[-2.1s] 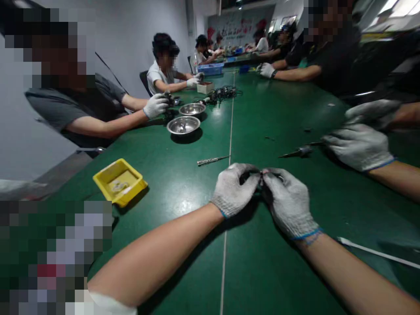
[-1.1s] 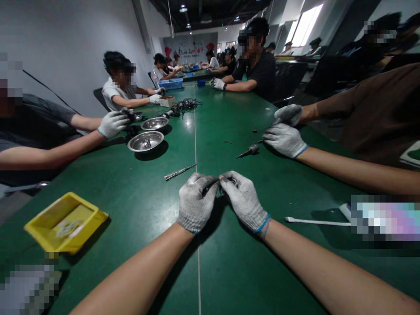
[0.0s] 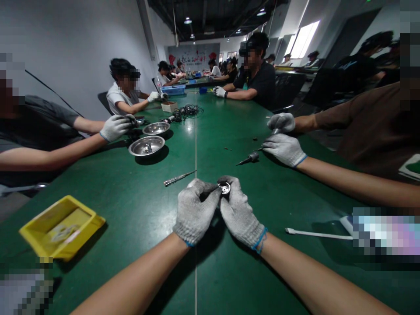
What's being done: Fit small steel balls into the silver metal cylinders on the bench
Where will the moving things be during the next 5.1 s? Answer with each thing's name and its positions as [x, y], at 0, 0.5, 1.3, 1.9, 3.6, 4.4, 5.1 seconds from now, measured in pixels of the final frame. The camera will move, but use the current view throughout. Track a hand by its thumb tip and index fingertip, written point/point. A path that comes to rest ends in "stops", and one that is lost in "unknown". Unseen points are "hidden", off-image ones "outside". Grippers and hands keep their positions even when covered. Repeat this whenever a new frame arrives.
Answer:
silver metal cylinder with stem: [224, 188] [223, 189] [223, 190] [227, 186] hidden [228, 198] [228, 199]
left hand: [216, 190]/[218, 191] [218, 189]/[222, 191] [216, 191]/[221, 195] [184, 175]/[187, 173] [207, 214]/[218, 193] [199, 193]/[204, 192] [206, 196]/[211, 197]

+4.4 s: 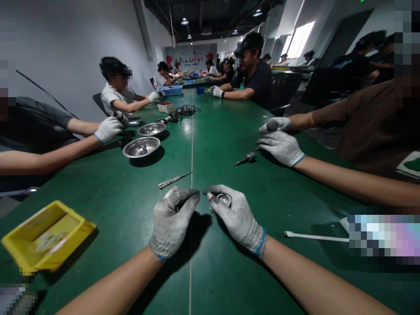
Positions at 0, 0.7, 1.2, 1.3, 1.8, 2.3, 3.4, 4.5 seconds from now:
silver metal cylinder with stem: [224, 200] [224, 201] [223, 203] [223, 201] [214, 196] [215, 198] [212, 200] [210, 204]
left hand: [194, 196]/[199, 194] [202, 199]/[206, 199] [202, 201]/[207, 200] [202, 200]/[206, 200] [198, 198]/[202, 198] [203, 200]/[207, 201] [203, 198]/[208, 203] [199, 202]/[202, 206]
right hand: [207, 197]/[204, 197] [206, 197]/[207, 207] [207, 198]/[207, 208] [208, 199]/[208, 209] [213, 205]/[205, 191] [213, 207]/[211, 188] [208, 207]/[203, 188] [209, 210]/[200, 188]

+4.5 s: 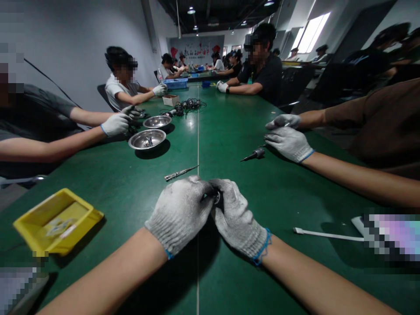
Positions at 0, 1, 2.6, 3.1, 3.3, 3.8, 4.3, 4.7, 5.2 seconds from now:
silver metal cylinder with stem: [217, 197] [218, 196] hidden hidden hidden [240, 193] [234, 196] stops

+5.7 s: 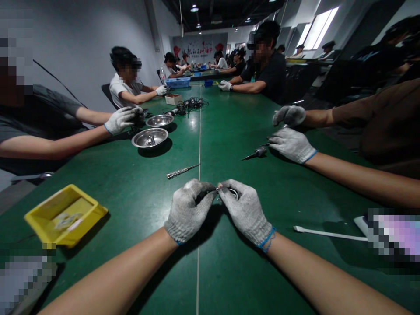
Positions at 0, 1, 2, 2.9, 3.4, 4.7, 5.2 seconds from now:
right hand: [218, 185]/[216, 194] [216, 188]/[214, 187] stops

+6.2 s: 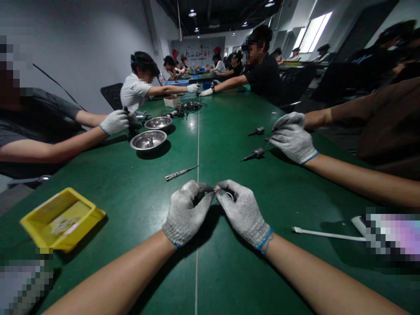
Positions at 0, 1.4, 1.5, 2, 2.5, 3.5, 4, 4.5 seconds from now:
silver metal cylinder with stem: [228, 196] [216, 192] [216, 193] [218, 194] [221, 198] [216, 196] [216, 196] [223, 195]
left hand: [209, 192]/[213, 191] [213, 193]/[216, 194] [213, 194]/[217, 194] [214, 195]/[220, 195] [211, 197]/[214, 199] [212, 210]/[219, 198] [210, 210]/[218, 198] [203, 204]/[205, 191]
right hand: [216, 189]/[213, 194] [215, 201]/[205, 180] [216, 202]/[205, 179] [214, 202]/[210, 173] [214, 200]/[207, 176] [214, 201]/[207, 176] [215, 201]/[206, 178] [212, 196]/[211, 176]

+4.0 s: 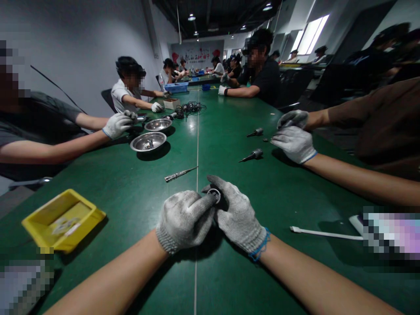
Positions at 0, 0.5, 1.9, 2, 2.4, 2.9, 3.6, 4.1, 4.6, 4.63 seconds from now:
silver metal cylinder with stem: [215, 196] [222, 195] [146, 166] [138, 161] [132, 168] [130, 170] [131, 169] [129, 171] [126, 174] [126, 174]
left hand: [209, 210]/[217, 198] [202, 204]/[204, 192] [154, 165]/[151, 160] [146, 163]/[142, 157] [137, 170]/[134, 170] [136, 168]/[130, 170] [135, 166]/[126, 165] [135, 161]/[132, 154] [175, 179]/[173, 175] [175, 179]/[173, 176]
right hand: [214, 202]/[205, 178] [211, 196]/[210, 177] [231, 186]/[230, 172] [231, 184]/[231, 172] [231, 181]/[231, 173] [228, 182]/[227, 174] [228, 181]/[227, 175] [233, 176]/[229, 174] stops

